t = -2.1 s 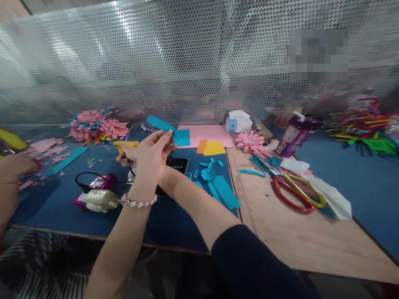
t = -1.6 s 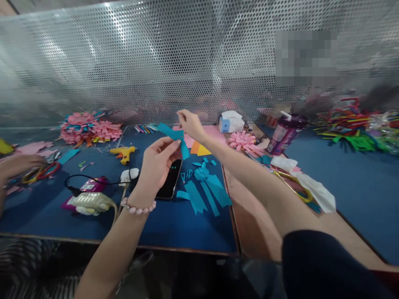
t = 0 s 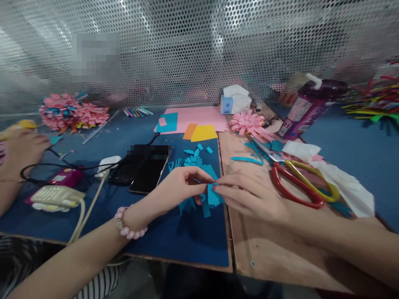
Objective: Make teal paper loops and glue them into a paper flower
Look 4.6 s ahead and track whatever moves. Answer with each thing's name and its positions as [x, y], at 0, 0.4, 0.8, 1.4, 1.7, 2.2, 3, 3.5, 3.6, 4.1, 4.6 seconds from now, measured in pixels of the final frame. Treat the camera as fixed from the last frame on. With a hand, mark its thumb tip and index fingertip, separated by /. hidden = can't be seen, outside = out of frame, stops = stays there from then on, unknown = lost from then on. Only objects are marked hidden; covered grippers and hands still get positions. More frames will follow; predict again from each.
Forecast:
teal paper strip for a loop: [213, 191] [212, 194] [212, 194] [212, 192] [211, 192] [210, 190] [213, 189] [213, 185] [213, 184] [211, 177] [213, 178]
left hand: [212, 188]/[213, 185] [213, 191]/[214, 188] [213, 192]/[214, 187] [214, 187]/[213, 183] [212, 186]/[212, 183] [213, 186]/[213, 184] [213, 186]/[213, 184] [212, 186]/[220, 177] [211, 183]/[217, 177] [207, 173]/[208, 171] [208, 175]/[209, 172]
right hand: [223, 196]/[213, 190] [225, 196]/[214, 193] [224, 198]/[215, 193] [225, 197]/[215, 191] [225, 196]/[214, 191] [218, 205]/[212, 197] [224, 200]/[217, 196] [222, 192]/[218, 191] [222, 190]/[218, 188] [222, 184]/[221, 179] [225, 182]/[223, 183]

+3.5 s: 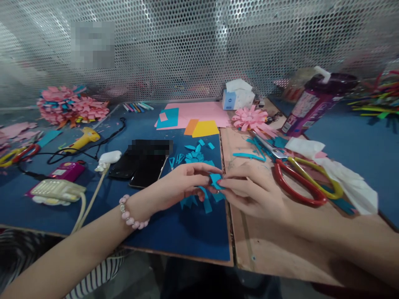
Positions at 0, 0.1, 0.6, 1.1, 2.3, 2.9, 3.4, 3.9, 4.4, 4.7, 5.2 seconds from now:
teal paper strip for a loop: [216, 180] [215, 179] [214, 172] stops
left hand: [214, 182]/[222, 173] [213, 179]/[220, 172] [209, 168]/[210, 166] [210, 170]/[211, 168] stops
right hand: [224, 187]/[220, 186] [224, 185]/[220, 183] [225, 179]/[223, 174] [227, 178]/[226, 179] stops

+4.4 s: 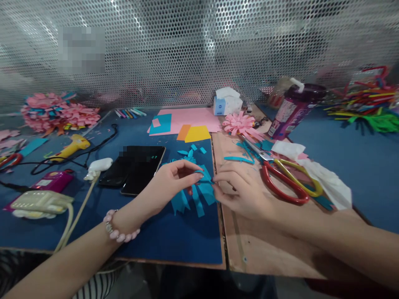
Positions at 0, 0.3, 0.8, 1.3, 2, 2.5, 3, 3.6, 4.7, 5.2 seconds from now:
teal paper strip for a loop: [206, 178] [206, 178] [206, 178] [205, 179] [200, 181] [202, 204] [201, 199] [203, 174] [201, 171] [200, 169]
left hand: [203, 175]/[202, 173] [203, 175]/[202, 173] [203, 175]/[201, 173] [204, 177]/[202, 173] [200, 191]/[195, 170] [199, 218]/[199, 184] [201, 209]/[198, 179] [201, 179]/[197, 170] [204, 179]/[200, 167] [200, 172]/[195, 162]
right hand: [217, 182]/[215, 182] [217, 182]/[215, 182] [215, 183]/[214, 182] [215, 183]/[214, 181] [216, 191]/[212, 172] [219, 216]/[221, 212] [221, 206]/[218, 207] [211, 184]/[211, 176] [216, 181]/[214, 180] [212, 182]/[213, 178]

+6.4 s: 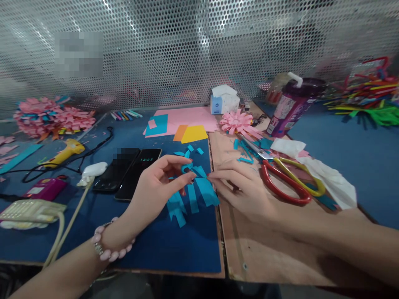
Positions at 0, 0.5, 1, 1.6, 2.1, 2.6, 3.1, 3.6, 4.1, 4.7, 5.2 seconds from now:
right hand: [213, 180]/[209, 179] [221, 174]/[209, 172] [222, 174]/[211, 163] [204, 193]/[203, 175] [210, 184]/[204, 181] [211, 179]/[206, 178] [214, 176]/[205, 172] [216, 178]/[203, 170] [216, 179]/[203, 172] [210, 178]/[207, 178] [217, 173]/[203, 169]

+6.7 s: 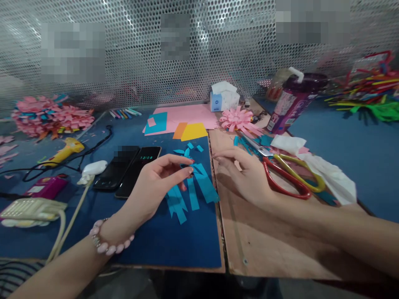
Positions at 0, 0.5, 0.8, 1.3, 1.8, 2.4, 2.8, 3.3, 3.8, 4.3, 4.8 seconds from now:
teal paper strip for a loop: [193, 169] [198, 173] [198, 174] [193, 169] [195, 171] [200, 174] [183, 162] [156, 163] [127, 219] [117, 220] [129, 224]
left hand: [191, 170]/[191, 164] [199, 181]/[199, 168] [202, 185]/[202, 167] [197, 174]/[194, 160] [199, 178]/[200, 164] [194, 167]/[198, 165] [179, 158]/[182, 155] [164, 159]/[163, 158] [153, 197]/[157, 191] [149, 215]/[156, 192] [151, 221]/[162, 187]
right hand: [219, 160]/[214, 161] [208, 181]/[207, 179] [211, 182]/[213, 188] [206, 181]/[204, 170] [208, 179]/[205, 176] [210, 180]/[207, 182] [216, 155]/[216, 157] [209, 169]/[205, 169] [157, 220]/[170, 218] [184, 183]/[182, 179] [215, 209]/[200, 180]

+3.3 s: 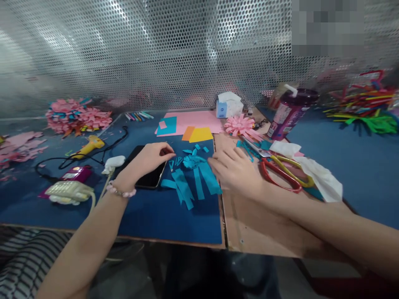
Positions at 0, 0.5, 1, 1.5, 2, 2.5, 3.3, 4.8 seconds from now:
teal paper strip for a loop: [174, 156] [159, 189] [152, 190] [160, 193] stops
left hand: [177, 156]/[175, 156] [168, 185]/[169, 182] [166, 198]/[169, 183] [167, 204]/[174, 179] [178, 217]/[189, 193] [179, 216]/[189, 187] [181, 207]/[189, 182] unknown
right hand: [215, 166]/[211, 166] [172, 202]/[181, 203] [194, 175]/[192, 173] [219, 199]/[206, 175] [216, 209]/[206, 188] [196, 201]/[193, 197] [194, 211]/[190, 204] [208, 178]/[193, 166]

